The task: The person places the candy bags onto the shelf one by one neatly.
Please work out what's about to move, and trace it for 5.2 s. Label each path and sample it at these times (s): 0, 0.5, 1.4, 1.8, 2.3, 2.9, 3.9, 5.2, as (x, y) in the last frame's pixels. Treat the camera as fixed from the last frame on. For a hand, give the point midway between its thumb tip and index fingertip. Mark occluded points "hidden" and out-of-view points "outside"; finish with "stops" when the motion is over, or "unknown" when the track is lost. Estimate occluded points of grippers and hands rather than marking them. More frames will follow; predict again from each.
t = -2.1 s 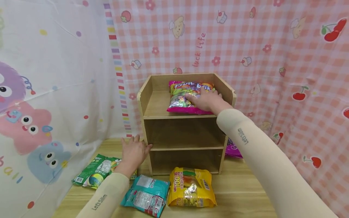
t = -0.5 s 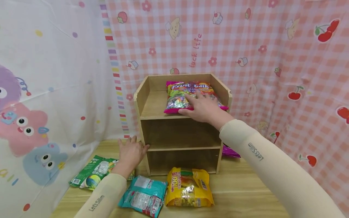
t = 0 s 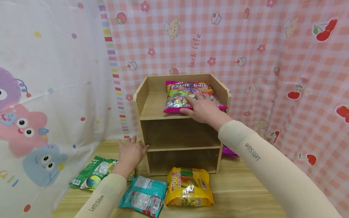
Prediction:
right hand: (181, 103) (184, 102) (203, 94) (221, 86) (225, 111) (217, 140) stops

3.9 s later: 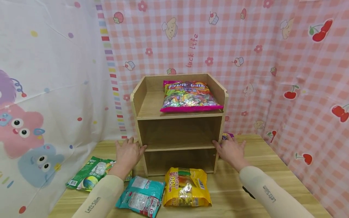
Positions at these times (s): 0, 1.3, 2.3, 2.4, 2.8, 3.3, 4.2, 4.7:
small green and yellow candy bag: (129, 176) (129, 176) (129, 176) (129, 176) (129, 176) (129, 176) (121, 168) (115, 163)
left hand: (143, 144) (140, 145) (132, 152) (130, 152) (121, 157) (110, 169) (107, 169) (105, 159)

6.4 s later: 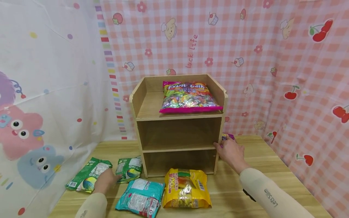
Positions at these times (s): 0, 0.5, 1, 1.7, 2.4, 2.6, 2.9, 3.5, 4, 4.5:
small green and yellow candy bag: (128, 169) (116, 159) (132, 168) (130, 169) (129, 169) (130, 168) (130, 168) (130, 167) (129, 167) (125, 161)
left hand: (119, 173) (110, 154) (133, 161) unknown

